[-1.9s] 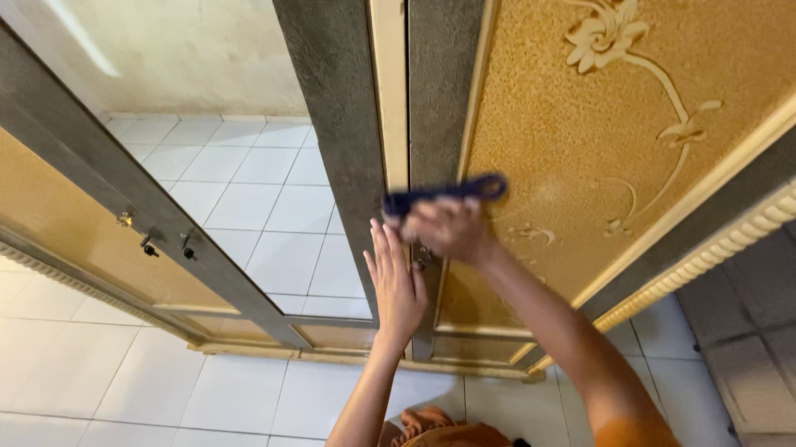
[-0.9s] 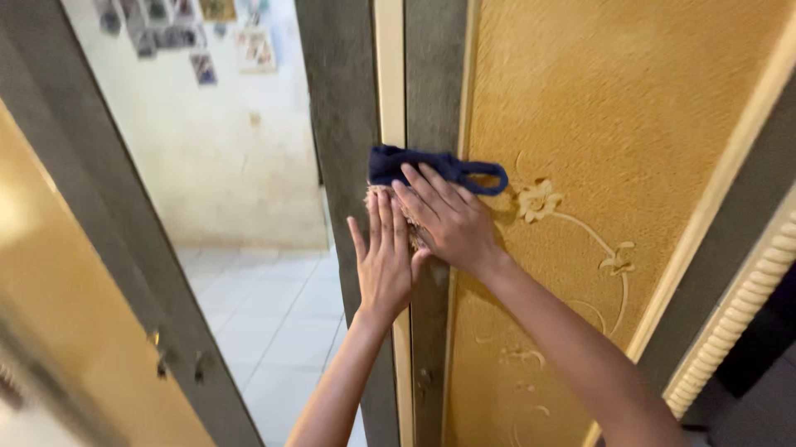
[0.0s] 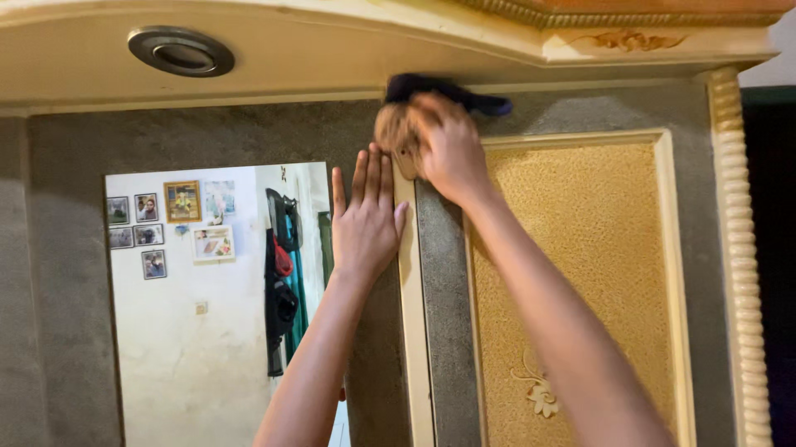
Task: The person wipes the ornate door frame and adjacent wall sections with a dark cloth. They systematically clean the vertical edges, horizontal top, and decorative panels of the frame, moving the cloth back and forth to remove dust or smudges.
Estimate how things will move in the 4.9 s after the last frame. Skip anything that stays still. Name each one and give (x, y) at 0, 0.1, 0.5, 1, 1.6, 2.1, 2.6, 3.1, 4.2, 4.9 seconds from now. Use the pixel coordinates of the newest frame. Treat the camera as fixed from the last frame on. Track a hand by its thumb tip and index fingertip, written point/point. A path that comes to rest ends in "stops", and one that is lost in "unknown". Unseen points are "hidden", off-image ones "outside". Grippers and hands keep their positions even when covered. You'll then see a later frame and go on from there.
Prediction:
navy and tan cleaning cloth: (425, 107) (422, 132) (411, 119) (363, 130) (352, 147) (361, 194) (389, 284) (411, 359) (408, 434) outside
left hand: (408, 205)/(383, 160) (408, 208)/(383, 162) (408, 215)/(384, 167) (392, 237)/(378, 203) (376, 257)/(371, 233) (336, 252)/(333, 226) (347, 263)/(343, 234) (352, 288)/(353, 254) outside outside
right hand: (426, 139)/(416, 107) (426, 146)/(408, 123) (410, 140)/(387, 127) (378, 151)/(336, 150) (364, 179)/(325, 145) (360, 239)/(335, 205) (404, 313)/(375, 298) (423, 386)/(384, 374) outside outside

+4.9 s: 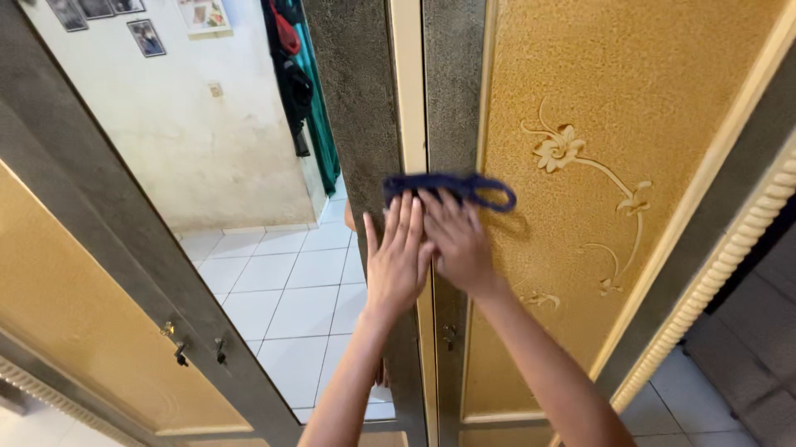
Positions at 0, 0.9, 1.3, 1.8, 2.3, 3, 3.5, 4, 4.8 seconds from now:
navy and tan cleaning cloth: (435, 192) (411, 303) (415, 287) (423, 345) (434, 351) (427, 333) (422, 340) (446, 336) (455, 305)
left hand: (429, 245)/(412, 206) (410, 330)/(393, 300) (413, 316)/(402, 287) (425, 368)/(411, 340) (431, 369)/(418, 342) (424, 352)/(412, 331) (425, 358)/(409, 336) (447, 355)/(436, 333) (453, 336)/(437, 310)
right hand: (430, 228)/(415, 206) (411, 330)/(397, 301) (406, 319)/(409, 290) (410, 379)/(411, 349) (430, 378)/(422, 356) (424, 363)/(418, 343) (431, 364)/(412, 348) (447, 362)/(440, 342) (446, 345)/(448, 321)

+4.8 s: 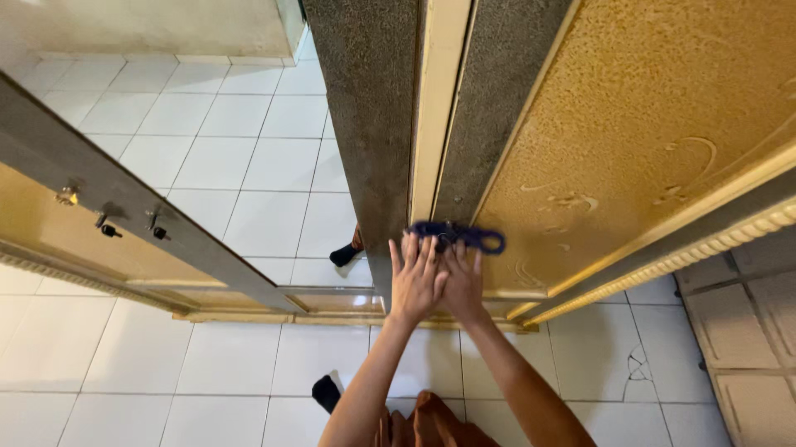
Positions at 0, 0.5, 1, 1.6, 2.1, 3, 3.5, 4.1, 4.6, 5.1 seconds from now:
navy and tan cleaning cloth: (450, 238) (493, 236) (456, 231) (466, 249) (496, 240) hidden hidden hidden hidden hidden
left hand: (443, 276)/(429, 245) (469, 311)/(473, 287) (427, 290)/(414, 256) (406, 306)/(404, 280) (476, 275)/(464, 224) unknown
right hand: (433, 277)/(440, 252) (478, 269)/(479, 239) (443, 274)/(431, 250) (447, 271)/(427, 259) (465, 268)/(463, 242) unknown

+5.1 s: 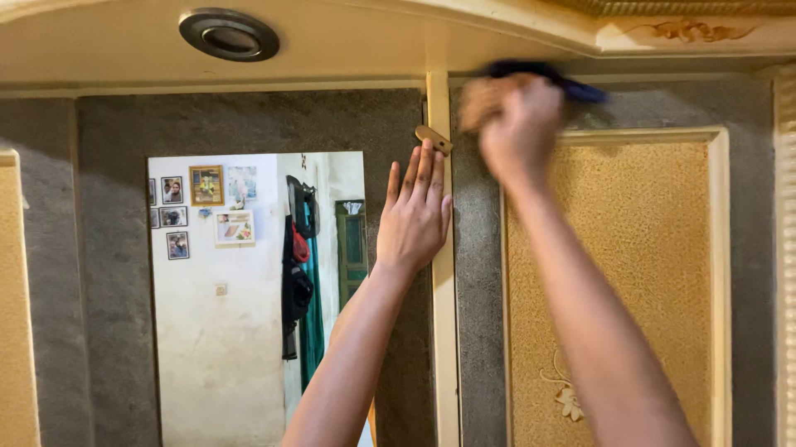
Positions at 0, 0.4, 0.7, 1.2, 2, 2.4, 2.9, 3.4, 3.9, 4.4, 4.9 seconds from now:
navy and tan cleaning cloth: (516, 87) (544, 86) (411, 89) (373, 87) (394, 180) (400, 321) outside outside outside outside outside
left hand: (451, 196)/(436, 153) (448, 192)/(432, 148) (411, 190)/(384, 138) (390, 178)/(346, 139) (388, 248)/(382, 202) (397, 378)/(382, 332) outside outside outside outside outside
right hand: (492, 103)/(490, 100) (542, 106)/(539, 87) (385, 128)/(385, 104) (357, 131)/(346, 96) (395, 227)/(379, 203) (394, 372)/(381, 337) outside outside outside outside outside

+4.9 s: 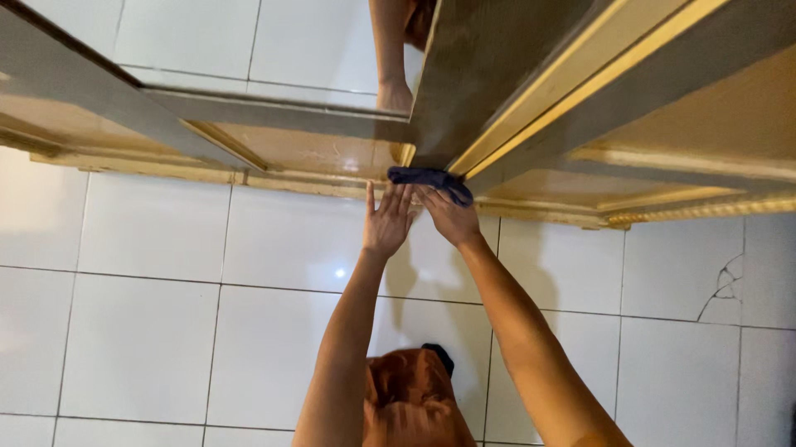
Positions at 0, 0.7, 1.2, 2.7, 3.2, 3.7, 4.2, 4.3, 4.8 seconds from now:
navy and tan cleaning cloth: (429, 183) (538, 153) (521, 169) (640, 185) outside (716, 442) (674, 430) outside outside
left hand: (414, 214)/(408, 184) (483, 221)/(484, 168) (493, 221)/(479, 172) (532, 254)/(535, 186) (538, 320)/(615, 219) (486, 417)/(586, 358) (503, 398)/(577, 344) (537, 387)/(615, 317) outside/(695, 415)
right hand: (433, 203)/(416, 186) (484, 199)/(501, 168) (487, 206)/(490, 180) (572, 290)/(583, 234) (603, 389)/(738, 349) outside outside/(630, 442) outside unknown

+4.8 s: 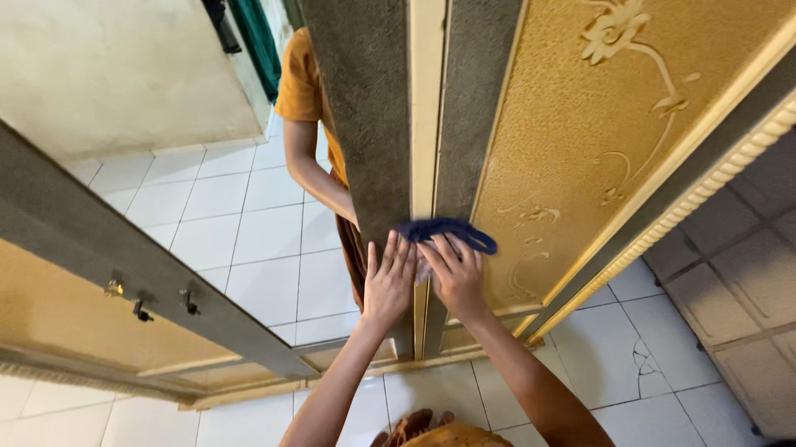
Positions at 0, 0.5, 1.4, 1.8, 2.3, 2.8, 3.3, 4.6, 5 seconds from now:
navy and tan cleaning cloth: (440, 236) (442, 127) outside hidden hidden hidden hidden hidden hidden
left hand: (411, 265)/(413, 230) (400, 181)/(398, 140) outside unknown
right hand: (432, 255)/(418, 236) (421, 169)/(415, 133) outside unknown

